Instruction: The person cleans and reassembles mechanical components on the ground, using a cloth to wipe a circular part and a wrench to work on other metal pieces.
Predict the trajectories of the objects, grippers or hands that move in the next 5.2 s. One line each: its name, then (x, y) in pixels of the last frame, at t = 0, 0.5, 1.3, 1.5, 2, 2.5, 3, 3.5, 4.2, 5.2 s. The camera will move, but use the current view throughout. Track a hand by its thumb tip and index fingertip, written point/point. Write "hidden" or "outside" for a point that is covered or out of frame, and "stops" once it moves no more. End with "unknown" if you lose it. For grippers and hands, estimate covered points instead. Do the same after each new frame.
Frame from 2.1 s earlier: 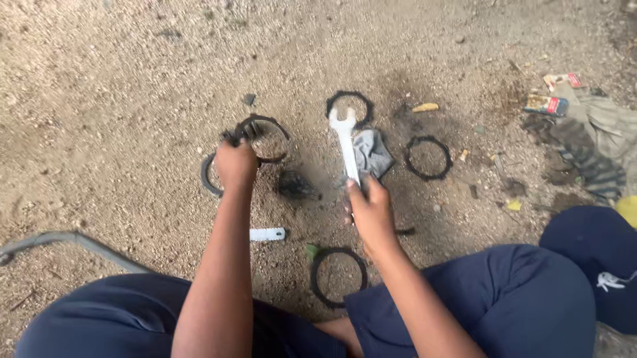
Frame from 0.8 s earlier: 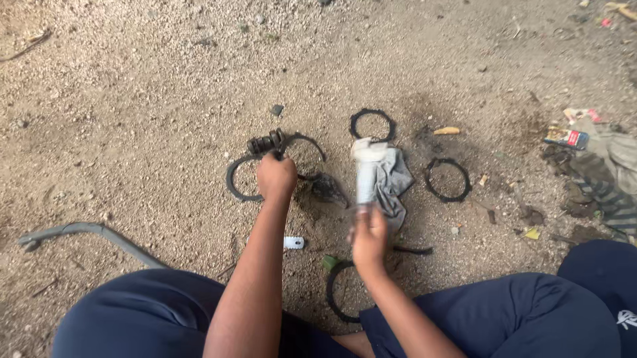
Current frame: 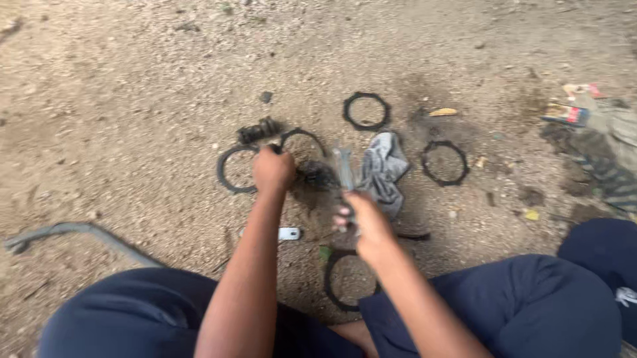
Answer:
silver open-end wrench: (346, 183) (334, 197) (353, 156) (332, 201) (406, 174) (434, 166) (421, 174) (377, 172) (359, 189) (364, 184)
dark metal shaft part: (276, 151) (278, 152) (276, 163) (276, 164) (269, 163) (269, 163) (288, 165) (290, 163) (295, 161) (293, 158)
left hand: (283, 155)/(274, 154) (289, 159)/(282, 156) (286, 166)/(279, 164) (286, 168)/(279, 165) (282, 166)/(271, 165) (280, 163)/(272, 161) (298, 161)/(290, 163) (303, 161)/(298, 163) (306, 162)/(294, 161) (303, 157)/(298, 162)
right hand: (345, 191)/(343, 195) (339, 210)/(336, 213) (359, 193)/(355, 193) (340, 214)/(341, 217) (361, 196)/(359, 191) (423, 182)/(415, 182) (413, 183)/(404, 188) (369, 200)/(363, 200) (362, 201)/(363, 211) (372, 198)/(368, 209)

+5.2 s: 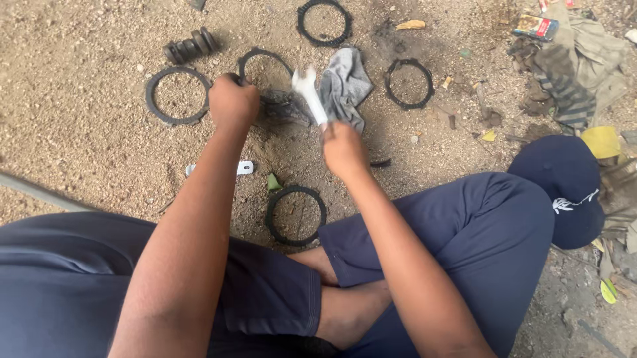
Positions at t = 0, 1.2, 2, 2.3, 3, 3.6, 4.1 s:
silver open-end wrench: (317, 109) (367, 95) (371, 86) (342, 94) (324, 107) (310, 116) (317, 99)
dark metal shaft part: (236, 82) (257, 74) (222, 90) stops
left hand: (247, 79)/(242, 86) (268, 80)/(263, 80) (238, 87)/(233, 90) (240, 80)/(234, 85) (241, 82)/(234, 88) (239, 87)/(230, 91) (239, 86)/(233, 87)
right hand: (324, 124)/(322, 137) (359, 106)/(354, 110) (363, 94)/(357, 95) (340, 106)/(334, 108) (324, 124)/(323, 116) (316, 132)/(313, 136) (305, 131)/(301, 132)

